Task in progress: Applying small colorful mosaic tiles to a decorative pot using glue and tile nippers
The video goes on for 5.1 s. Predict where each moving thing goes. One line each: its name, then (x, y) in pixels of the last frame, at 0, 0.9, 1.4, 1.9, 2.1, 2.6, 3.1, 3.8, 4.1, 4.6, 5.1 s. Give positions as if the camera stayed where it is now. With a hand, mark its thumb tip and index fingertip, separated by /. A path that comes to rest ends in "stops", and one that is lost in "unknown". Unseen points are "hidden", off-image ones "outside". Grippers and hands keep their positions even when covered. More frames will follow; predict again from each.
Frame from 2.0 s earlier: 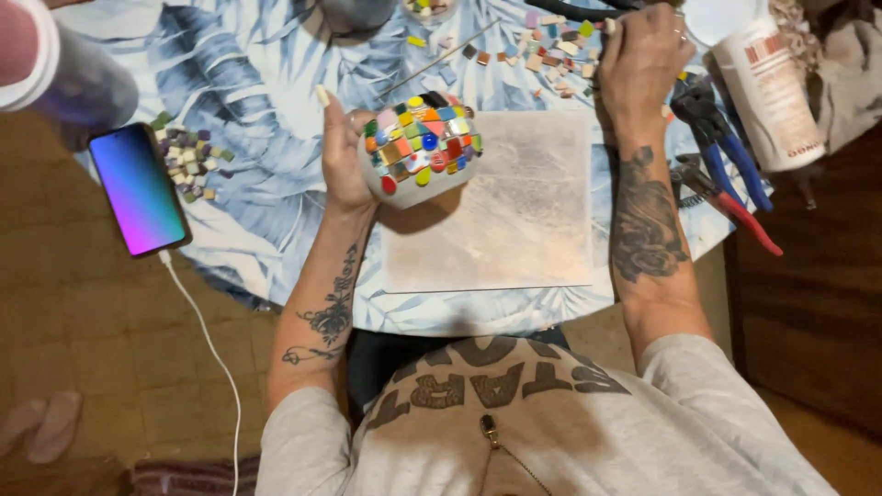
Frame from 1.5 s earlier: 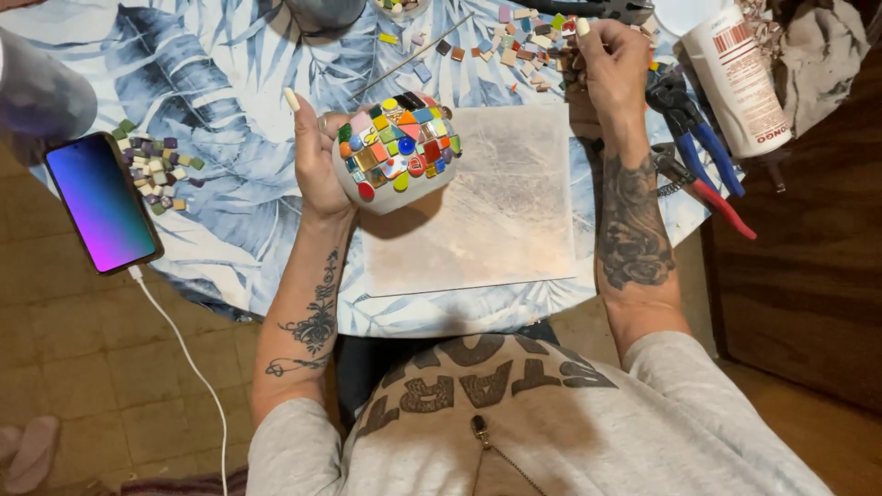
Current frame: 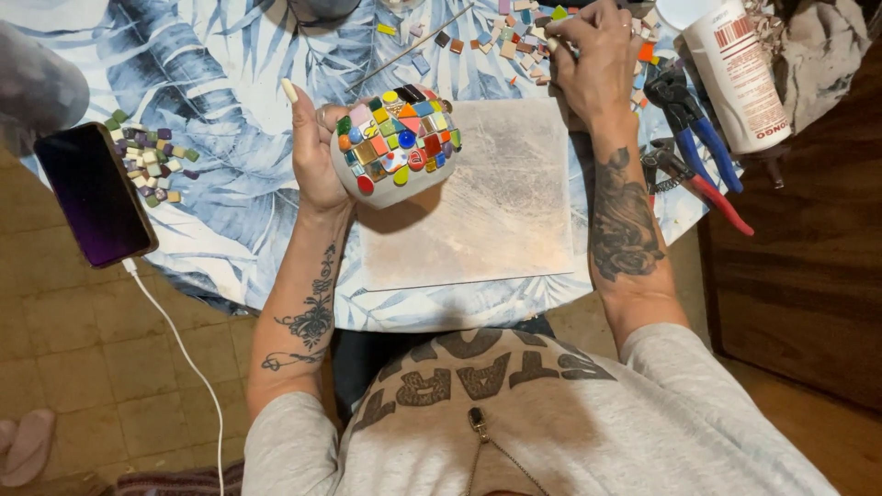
white pot with colorful mosaic tiles: (395, 146) (397, 145) (397, 146) (397, 147) (397, 146) (396, 148) (240, 107) stops
small light blue mosaic tile: hidden (543, 42) (541, 46) (517, 115) (451, 198) (449, 199) (507, 217) (503, 232) (504, 229) (542, 259) (522, 286)
left hand: (292, 97)/(346, 145) (295, 98)/(360, 133) (294, 95)/(359, 140) (294, 99)/(362, 138) (293, 96)/(354, 151) (291, 101)/(359, 145) (174, 131)/(213, 134) (216, 117)/(218, 117) (227, 130)/(220, 116) (538, 257)/(539, 244) (512, 283)/(517, 271)
right hand: (555, 38)/(551, 28) (555, 38)/(571, 62) (553, 39)/(568, 65) (527, 108)/(518, 116) (467, 193)/(467, 199) (462, 191)/(476, 203) (526, 216)/(519, 220) (518, 230)/(515, 241) (519, 227)/(518, 239) (544, 248)/(551, 261) (649, 209)/(670, 215)

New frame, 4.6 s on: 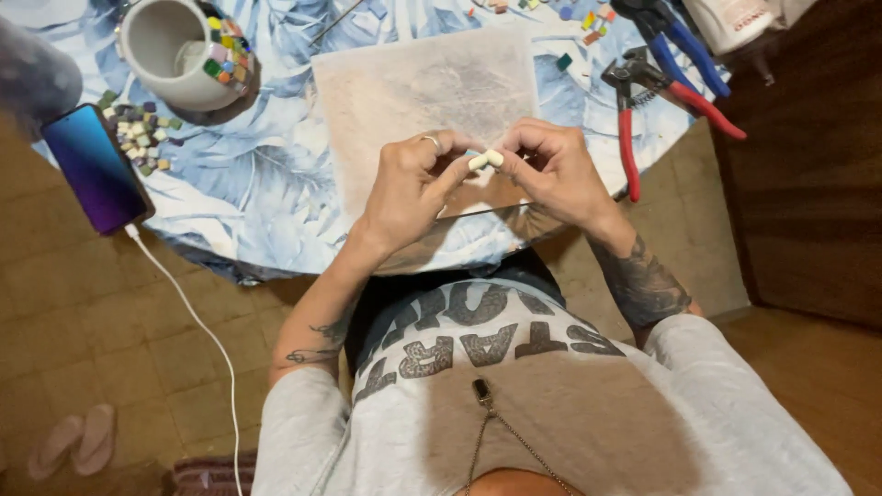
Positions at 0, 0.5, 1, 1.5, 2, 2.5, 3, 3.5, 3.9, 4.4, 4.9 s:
small light blue mosaic tile: (487, 164) (474, 198) (460, 164) (479, 161) (546, 155) (545, 170) (533, 169) (532, 162) (531, 161) (526, 163) (538, 87)
red-handled tile nippers: (645, 88) (648, 89) (773, 72) (664, 79) (616, 178) (596, 171) (593, 171) (592, 165) (592, 161) (594, 160) (618, 129)
left hand: (479, 159)/(480, 148) (463, 195)/(469, 185) (449, 168)/(458, 158) (466, 170)/(470, 143) (533, 154)/(537, 138) (530, 166)/(534, 147) (523, 163)/(526, 147) (507, 147)/(539, 139) (520, 174)/(541, 146) (525, 178)/(543, 145) (514, 99)/(548, 67)
right hand: (489, 153)/(499, 168) (620, 122)/(642, 124) (784, 102)/(793, 124) (637, 116)/(671, 79) (629, 211)/(631, 176) (638, 199)/(622, 162) (625, 192)/(619, 172) (627, 189)/(620, 165) (628, 183)/(622, 157) (634, 175)/(627, 163) (650, 164)/(643, 151)

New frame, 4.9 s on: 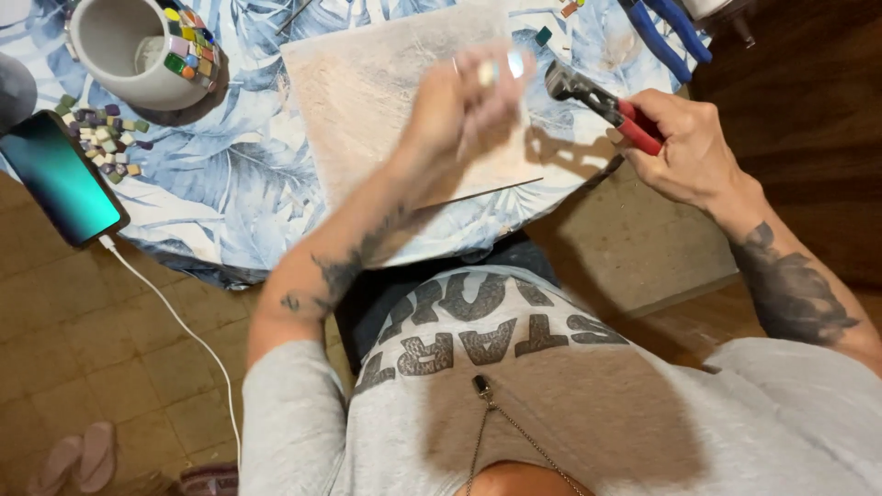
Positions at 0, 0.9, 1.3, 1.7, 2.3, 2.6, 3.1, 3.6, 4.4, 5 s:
small light blue mosaic tile: (515, 63) (559, 130) (583, 120) (603, 102) (632, 75) (634, 75) (632, 87) (624, 101) (636, 84) (636, 84)
red-handled tile nippers: (599, 103) (605, 132) (623, 130) (686, 99) (646, 124) (645, 123) (643, 135) (645, 138) (650, 129) (650, 130)
left hand: (492, 78)/(525, 42) (553, 129)/(569, 91) (591, 101)/(606, 118) (630, 43)/(612, 76) (618, 65)/(607, 79) (628, 60)/(602, 85) (625, 74)/(602, 98) (609, 97)/(583, 105) (630, 75)/(610, 94) (629, 75)/(613, 92)
right hand: (634, 137)/(626, 125) (558, 142)/(597, 108) (587, 131)/(614, 109) (661, 123)/(685, 103) (647, 152)/(655, 129) (649, 151)/(658, 130) (664, 167)/(660, 160) (652, 165)/(659, 137) (653, 158)/(657, 136) (653, 158)/(657, 137)

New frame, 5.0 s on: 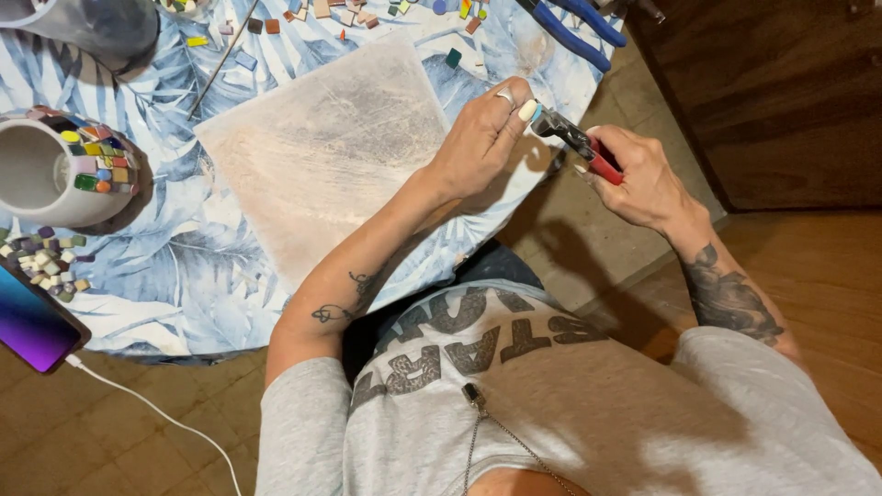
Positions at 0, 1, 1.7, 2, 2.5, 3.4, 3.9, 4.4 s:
small light blue mosaic tile: (536, 114) (539, 128) (534, 140) (537, 126) (538, 128) (544, 130) (542, 135) (541, 140)
red-handled tile nippers: (575, 139) (583, 145) (581, 148) (584, 141) (582, 140) (586, 144) (595, 139) (612, 103)
left hand: (525, 110)/(518, 124) (521, 126)/(512, 138) (523, 131)/(506, 140) (529, 115)/(520, 134) (522, 120)/(518, 133) (523, 127)/(521, 137) (532, 124)/(530, 138) (539, 125)/(520, 153)
right hand: (583, 167)/(583, 144) (607, 158)/(614, 160) (618, 171)/(598, 145) (614, 168)/(605, 145) (607, 168)/(602, 146) (610, 162)/(618, 163) (608, 169)/(606, 138) (541, 137)/(556, 112)

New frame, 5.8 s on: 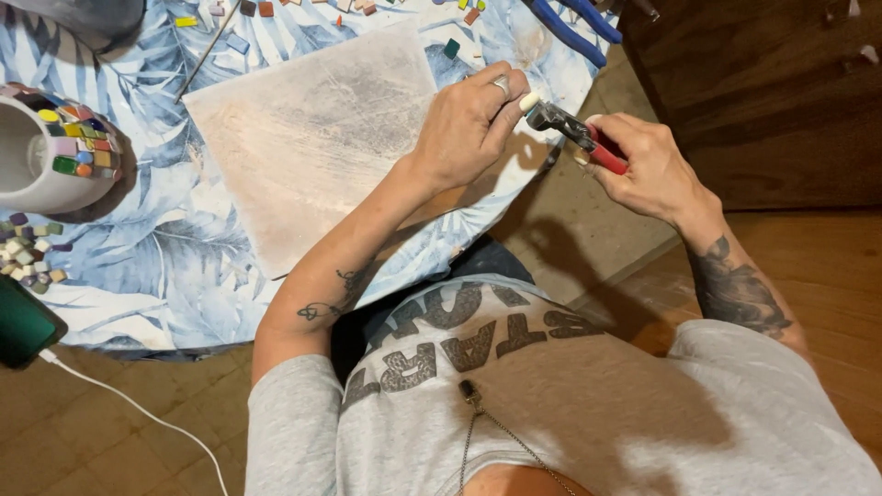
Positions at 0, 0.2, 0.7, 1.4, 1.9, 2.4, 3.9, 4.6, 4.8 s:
left hand: (521, 98)/(508, 115) (521, 100)/(510, 114) (523, 100)/(515, 115) (525, 107)/(519, 116) (520, 103)/(515, 115) (521, 100)/(517, 115) (522, 108)/(514, 123) (520, 115)/(517, 128) (524, 115)/(520, 131)
right hand: (589, 162)/(586, 135) (593, 159)/(589, 139) (594, 163)/(589, 140) (594, 166)/(589, 144) (590, 165)/(587, 130) (598, 165)/(589, 143) (594, 162)/(594, 146) (586, 163)/(596, 152) (612, 168)/(603, 161)

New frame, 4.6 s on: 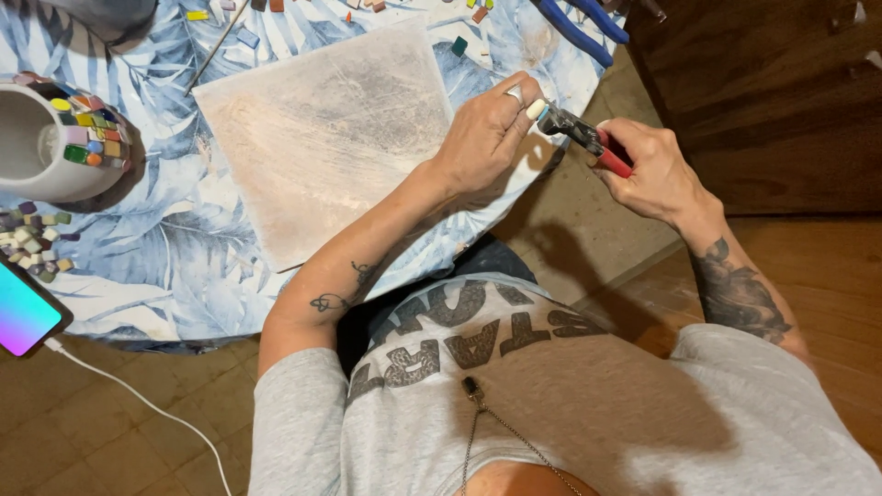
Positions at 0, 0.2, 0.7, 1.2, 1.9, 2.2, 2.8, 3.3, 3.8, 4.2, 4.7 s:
red-handled tile nippers: (584, 135) (587, 136) (591, 136) (627, 108) (558, 12) (550, 4) outside outside outside outside outside
left hand: (528, 109)/(524, 123) (532, 109)/(527, 126) (540, 108)/(538, 118) (519, 66)/(520, 23) (341, 6)/outside outside outside outside outside outside outside
right hand: (592, 160)/(602, 148) (618, 165)/(609, 158) (612, 166)/(610, 150) (610, 139)/(611, 139) (529, 46)/(523, 43) (524, 39)/(519, 36) (527, 26)/(521, 30) (528, 7)/(528, 35) (533, 8)/(535, 30) (536, 30)/(535, 30) (536, 26)/(531, 27)

